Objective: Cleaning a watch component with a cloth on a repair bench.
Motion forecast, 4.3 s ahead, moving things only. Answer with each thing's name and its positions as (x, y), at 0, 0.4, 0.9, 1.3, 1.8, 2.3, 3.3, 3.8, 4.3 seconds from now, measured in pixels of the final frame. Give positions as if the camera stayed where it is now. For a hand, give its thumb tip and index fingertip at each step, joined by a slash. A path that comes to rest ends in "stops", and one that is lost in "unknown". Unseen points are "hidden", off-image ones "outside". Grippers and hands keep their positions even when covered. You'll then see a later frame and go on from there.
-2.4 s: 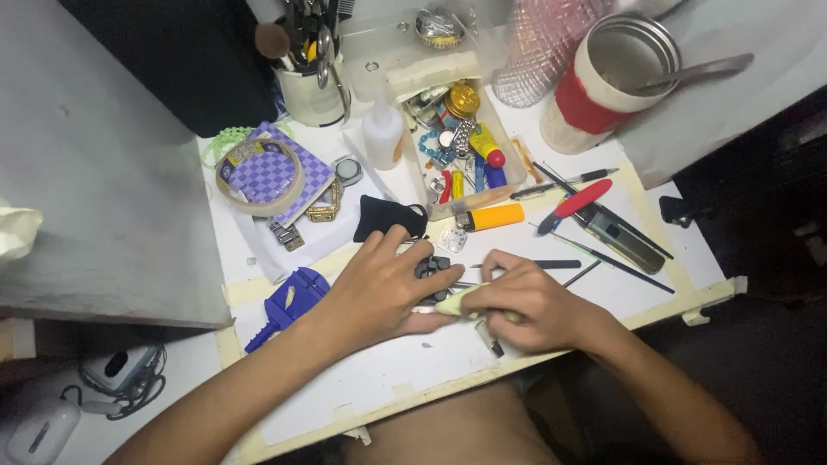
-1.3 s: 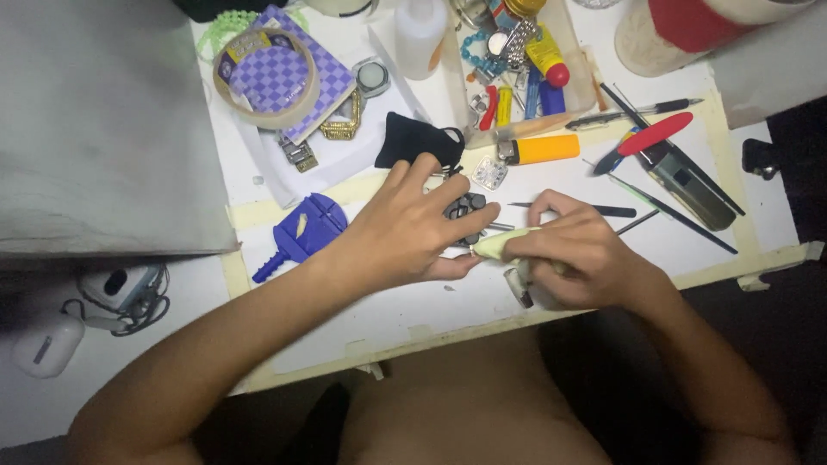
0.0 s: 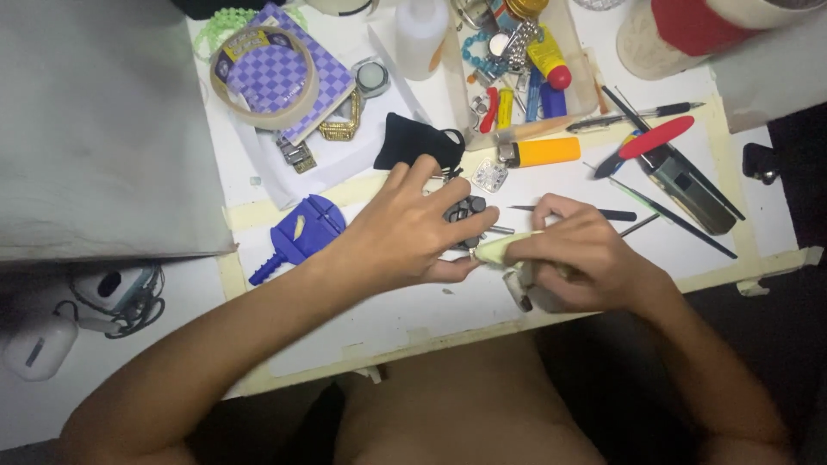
pale yellow-green cleaning cloth: (498, 249) (485, 253) (488, 254) (496, 254) (490, 255) (485, 259) (497, 264) (490, 266) (482, 268)
right hand: (522, 259)/(490, 258) (518, 256)/(485, 260) (521, 260)/(490, 263) (525, 260)/(494, 266) (524, 263)/(491, 267) (518, 265)/(486, 268) (528, 273)/(495, 275) stops

